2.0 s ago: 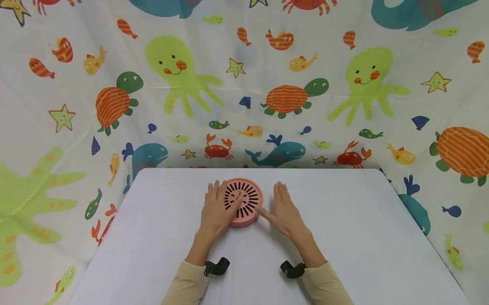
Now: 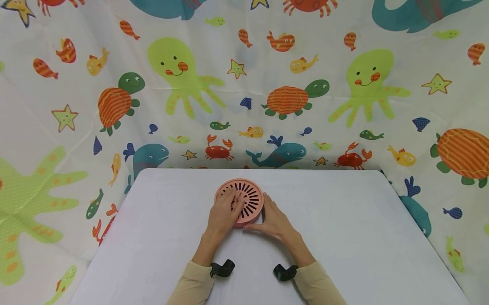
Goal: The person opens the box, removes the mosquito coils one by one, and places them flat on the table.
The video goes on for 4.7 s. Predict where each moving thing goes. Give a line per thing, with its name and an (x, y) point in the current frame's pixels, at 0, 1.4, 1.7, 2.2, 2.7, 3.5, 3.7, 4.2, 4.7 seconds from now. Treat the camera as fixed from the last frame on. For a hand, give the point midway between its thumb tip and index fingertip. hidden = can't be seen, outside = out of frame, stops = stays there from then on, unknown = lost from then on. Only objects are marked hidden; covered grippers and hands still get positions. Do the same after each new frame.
pink slotted round lid: (240, 200) (240, 200) (239, 200) (240, 200) (239, 200) (238, 197) (236, 196) (227, 193) (219, 191)
left hand: (235, 196) (235, 198) (235, 198) (235, 198) (235, 199) (232, 195) (231, 195) (222, 192) (213, 191)

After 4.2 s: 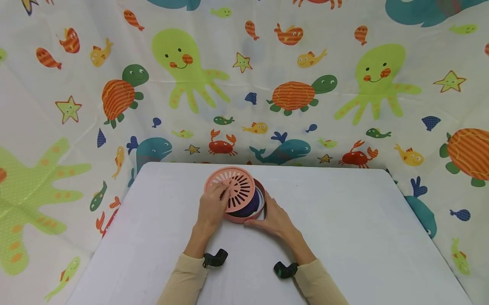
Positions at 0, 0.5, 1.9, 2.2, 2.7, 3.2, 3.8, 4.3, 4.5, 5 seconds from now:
pink slotted round lid: (230, 189) (222, 187) (198, 186) (194, 187) (188, 188) (187, 189) stops
left hand: (225, 189) (216, 187) (190, 185) (187, 186) (182, 187) (181, 190) stops

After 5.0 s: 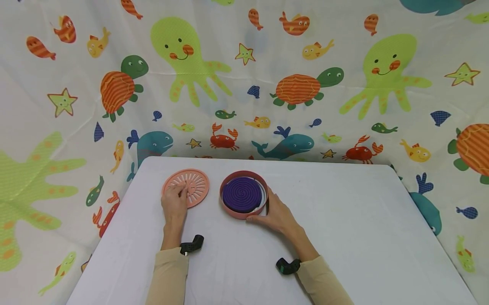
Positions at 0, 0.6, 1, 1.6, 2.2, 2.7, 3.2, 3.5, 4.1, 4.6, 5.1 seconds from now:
left hand: (181, 187) (181, 187) (179, 184) (185, 181) (192, 178) (199, 180) (206, 184) (211, 187) (216, 190) stops

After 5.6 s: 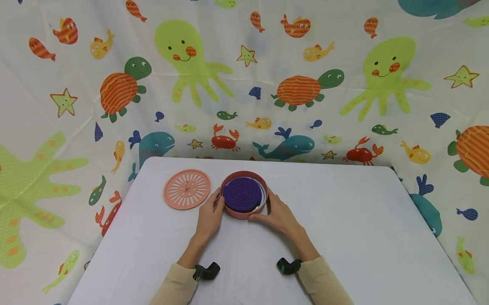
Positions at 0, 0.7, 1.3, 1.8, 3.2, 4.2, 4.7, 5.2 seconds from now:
right hand: (253, 201) (253, 201) (254, 201) (256, 200) (258, 189) (251, 186) (249, 188) (247, 188)

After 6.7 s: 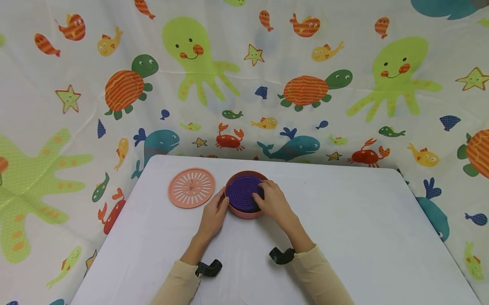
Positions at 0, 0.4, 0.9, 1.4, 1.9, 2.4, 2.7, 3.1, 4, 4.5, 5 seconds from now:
purple mosquito coil: (247, 194) (247, 194) (246, 193) (245, 193) (245, 193) (245, 193) (245, 193) (246, 193) (248, 188) (253, 185) (258, 182)
right hand: (252, 190) (255, 188) (256, 188) (255, 190) (255, 189) (253, 191) (253, 191) (254, 190) (259, 187) (263, 184) (269, 181)

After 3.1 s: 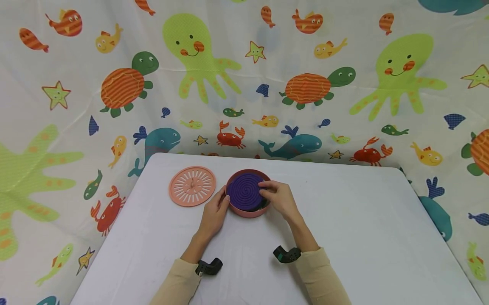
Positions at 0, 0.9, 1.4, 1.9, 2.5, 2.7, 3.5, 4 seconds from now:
purple mosquito coil: (247, 191) (249, 187) (254, 184) (260, 181) (268, 176) (271, 175) (281, 171) (286, 171)
right hand: (255, 189) (260, 185) (265, 183) (270, 180) (278, 176) (281, 176) (291, 173) (295, 173)

